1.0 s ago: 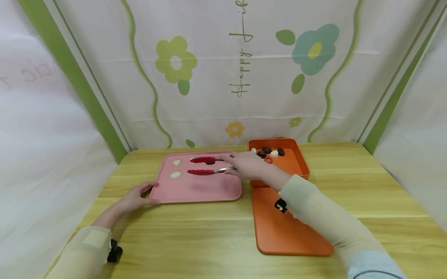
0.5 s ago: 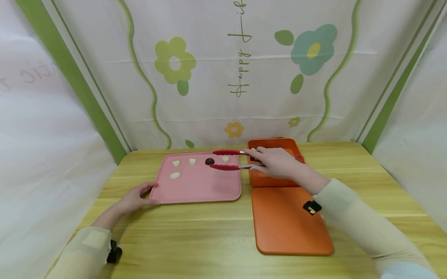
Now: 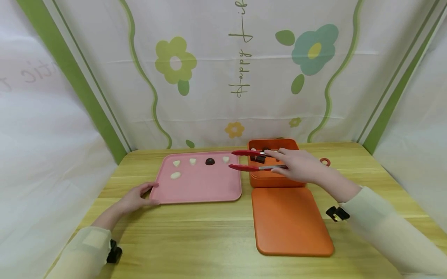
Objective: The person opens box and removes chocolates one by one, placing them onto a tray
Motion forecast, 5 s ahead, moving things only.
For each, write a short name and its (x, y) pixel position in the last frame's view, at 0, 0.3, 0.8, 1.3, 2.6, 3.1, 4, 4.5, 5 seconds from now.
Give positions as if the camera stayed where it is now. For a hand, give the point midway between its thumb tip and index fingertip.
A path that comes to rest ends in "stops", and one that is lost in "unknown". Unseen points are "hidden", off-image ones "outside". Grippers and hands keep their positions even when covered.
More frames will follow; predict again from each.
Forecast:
red-tipped metal tongs: (263, 161) (274, 160) (288, 158) (289, 161) (285, 162) (286, 162) (292, 155) (284, 154) (267, 159)
dark rectangular chocolate: (260, 159) (260, 159) (260, 159) (260, 159) (259, 160) (258, 160) (259, 151) (249, 150) (233, 155)
right hand: (269, 164) (281, 163) (296, 162) (295, 163) (291, 163) (292, 164) (299, 159) (292, 159) (275, 161)

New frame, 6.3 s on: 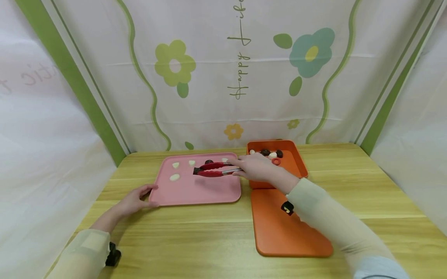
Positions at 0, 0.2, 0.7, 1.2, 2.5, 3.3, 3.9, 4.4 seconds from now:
red-tipped metal tongs: (224, 169) (220, 169) (216, 171) (214, 172) (240, 158) (278, 152) (282, 158) (277, 159)
right hand: (229, 170) (223, 171) (219, 173) (217, 175) (245, 162) (282, 157) (289, 161) (283, 162)

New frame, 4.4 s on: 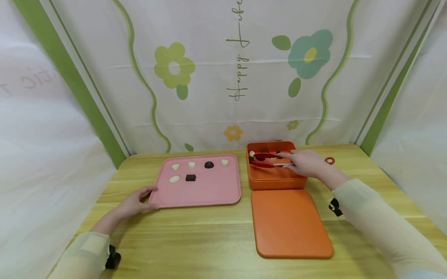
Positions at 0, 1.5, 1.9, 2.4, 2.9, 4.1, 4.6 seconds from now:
red-tipped metal tongs: (277, 160) (281, 159) (280, 156) (265, 159) (252, 168) (235, 171) (232, 172)
brown square chocolate: (251, 160) (253, 155) (248, 152) (234, 157) (223, 167) (210, 174) (208, 175)
right hand: (282, 163) (287, 162) (286, 160) (272, 164) (259, 170) (237, 172) (235, 174)

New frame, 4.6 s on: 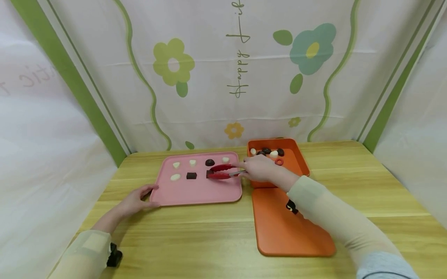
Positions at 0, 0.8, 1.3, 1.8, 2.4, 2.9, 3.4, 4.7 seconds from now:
red-tipped metal tongs: (233, 170) (241, 166) (263, 160) (281, 155) (299, 155) stops
right hand: (236, 172) (246, 168) (269, 163) (289, 160) (306, 159) stops

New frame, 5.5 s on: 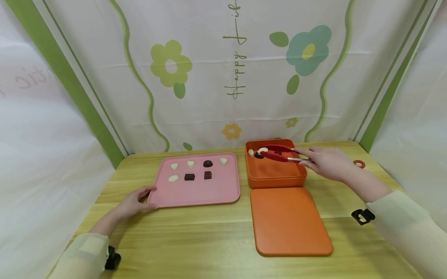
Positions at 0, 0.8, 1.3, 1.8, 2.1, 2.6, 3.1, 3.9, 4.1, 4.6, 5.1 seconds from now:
red-tipped metal tongs: (291, 155) (270, 159) (257, 162) (248, 165) (245, 166) (245, 168) (245, 166) (255, 160) (265, 159) (286, 156) (299, 154)
white chocolate: (263, 150) (242, 158) (232, 162) (225, 166) (223, 169) stops
right hand: (299, 159) (278, 163) (265, 165) (252, 166) (249, 169) (247, 169) (249, 167) (262, 163) (271, 163) (292, 161) (306, 159)

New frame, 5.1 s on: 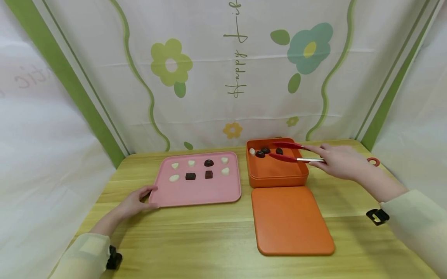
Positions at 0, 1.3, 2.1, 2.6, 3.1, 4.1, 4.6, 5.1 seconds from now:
red-tipped metal tongs: (300, 153) (296, 153) (294, 156) (294, 157) (295, 154) (262, 164) (246, 168) (227, 174)
dark oval chocolate: (279, 151) (279, 151) (276, 154) (275, 154) (272, 149) (235, 160) (219, 167) (202, 176)
right hand: (307, 158) (301, 155) (301, 158) (300, 160) (302, 158) (268, 167) (251, 171) (231, 176)

